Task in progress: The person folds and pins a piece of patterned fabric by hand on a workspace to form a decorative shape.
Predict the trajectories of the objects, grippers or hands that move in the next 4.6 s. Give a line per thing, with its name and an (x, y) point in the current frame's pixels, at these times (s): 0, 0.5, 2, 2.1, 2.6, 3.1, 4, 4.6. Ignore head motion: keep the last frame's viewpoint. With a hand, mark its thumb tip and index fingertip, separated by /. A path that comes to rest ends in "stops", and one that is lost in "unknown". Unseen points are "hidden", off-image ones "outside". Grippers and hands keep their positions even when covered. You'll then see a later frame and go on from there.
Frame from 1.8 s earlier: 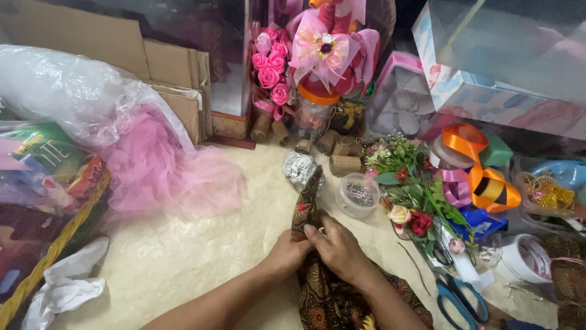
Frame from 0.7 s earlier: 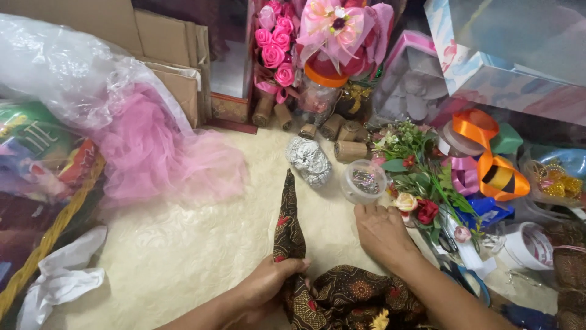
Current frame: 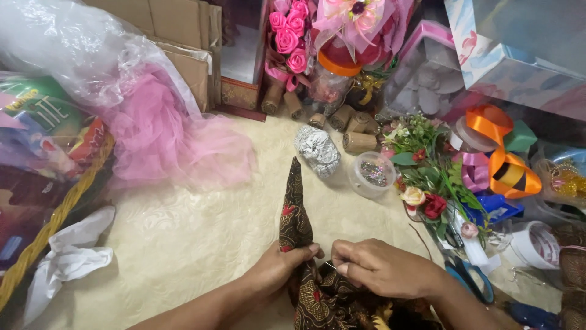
brown patterned batik fabric: (318, 289) (314, 289) (302, 281) stops
small metal pin: (330, 265) (322, 263) (303, 250) (304, 248) hidden hidden hidden hidden
left hand: (318, 247)/(321, 253) (324, 264)/(317, 266) (305, 260)/(311, 236) (297, 241)/(317, 255) (294, 239)/(322, 250) (309, 255)/(307, 256) (305, 244)/(319, 254) (286, 228)/(325, 236)
right hand: (335, 266)/(349, 273) (328, 265)/(338, 266) (312, 246)/(311, 247) (316, 247)/(313, 248) (314, 249)/(311, 249) (326, 231)/(320, 238) (321, 236)/(326, 242) (339, 237)/(328, 244)

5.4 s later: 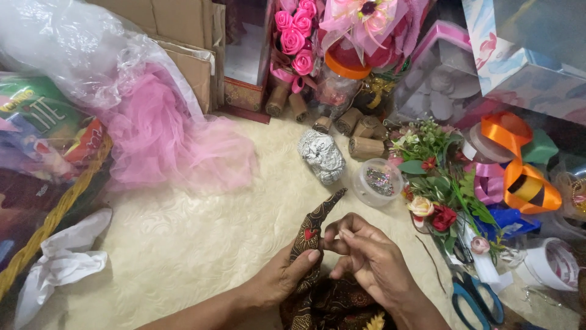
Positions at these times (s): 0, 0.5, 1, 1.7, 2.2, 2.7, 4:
small metal pin: (337, 237) hidden hidden (333, 249) (321, 239) (320, 241) hidden
left hand: (316, 251)/(325, 250) (303, 236)/(320, 271) (305, 244)/(323, 246) (320, 257)/(319, 261) (322, 263)/(326, 253) (316, 256)/(316, 259) (320, 258)/(318, 258)
right hand: (342, 234)/(339, 234) (360, 233)/(351, 236) (355, 246)/(345, 251) (342, 245)/(336, 253) (327, 237)/(332, 245) (328, 238)/(330, 245) (329, 245)/(329, 247)

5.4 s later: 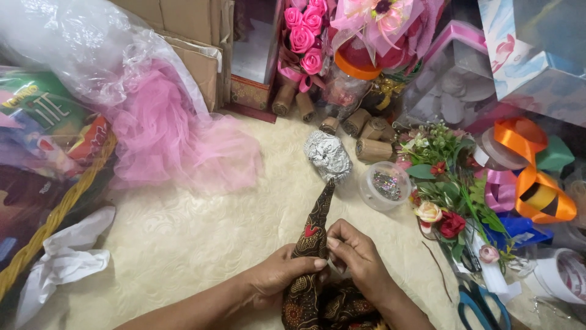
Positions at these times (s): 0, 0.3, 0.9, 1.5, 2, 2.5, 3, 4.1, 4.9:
right hand: (329, 239)/(331, 251) (327, 240)/(330, 250) (328, 237)/(330, 249) (326, 237)/(330, 248) (332, 239)/(330, 251) (324, 242)/(328, 249) (321, 238)/(327, 240) (336, 240)/(338, 251) (330, 240)/(333, 253)

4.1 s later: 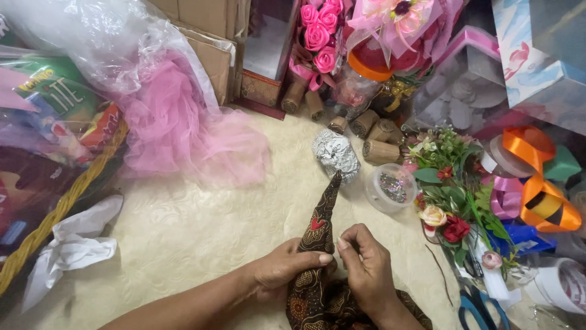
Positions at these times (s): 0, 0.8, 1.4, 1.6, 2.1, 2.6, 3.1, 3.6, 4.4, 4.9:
left hand: (331, 259)/(335, 261) (332, 262)/(338, 262) (333, 261)/(335, 268) (330, 257)/(337, 264) (332, 255)/(330, 274) (332, 257)/(337, 267) (332, 258)/(335, 266) (331, 259)/(334, 266) (325, 246)/(333, 261) (322, 234)/(331, 272)
right hand: (342, 242)/(343, 252) (335, 241)/(338, 254) (332, 244)/(333, 257) (336, 239)/(337, 251) (332, 240)/(333, 250) (336, 238)/(337, 251) (336, 241)/(337, 256) (333, 238)/(336, 249) (330, 235)/(330, 241) (328, 230)/(331, 239)

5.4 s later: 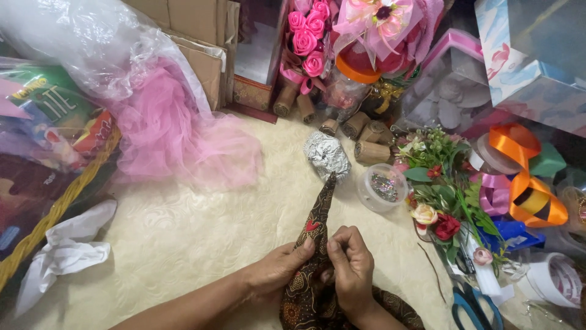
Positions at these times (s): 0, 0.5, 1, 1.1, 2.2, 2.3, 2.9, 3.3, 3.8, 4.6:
left hand: (316, 239)/(326, 277) (316, 242)/(325, 278) (311, 230)/(331, 266) (313, 232)/(328, 264) (308, 228)/(331, 260) (309, 229)/(324, 265) (311, 234)/(323, 276) (311, 234)/(330, 272) (316, 236)/(326, 261) (312, 235)/(326, 259)
right hand: (331, 241)/(331, 253) (326, 240)/(329, 253) (326, 239)/(334, 251) (326, 240)/(336, 253) (329, 240)/(325, 242) (325, 241)/(326, 238) (324, 246)/(329, 253) (329, 242)/(331, 252) (327, 240)/(332, 251) (321, 251)/(320, 246)

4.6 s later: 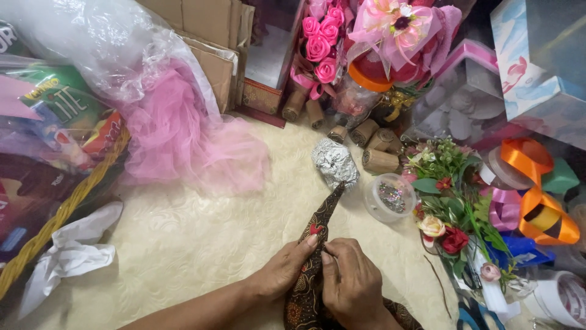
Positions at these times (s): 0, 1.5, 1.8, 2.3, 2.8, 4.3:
brown patterned batik fabric: (309, 289) (311, 292) (311, 298) (313, 282) (344, 286) (358, 301)
left hand: (318, 236)/(331, 261) (301, 217)/(325, 256) (289, 220)/(324, 241) (313, 231)/(318, 225) (335, 249)/(334, 244) (320, 253)/(297, 281)
right hand: (327, 253)/(326, 248) (315, 275)/(302, 256) (312, 269)/(319, 286) (319, 261)/(316, 250) (349, 267)/(354, 237) (335, 255)/(337, 229)

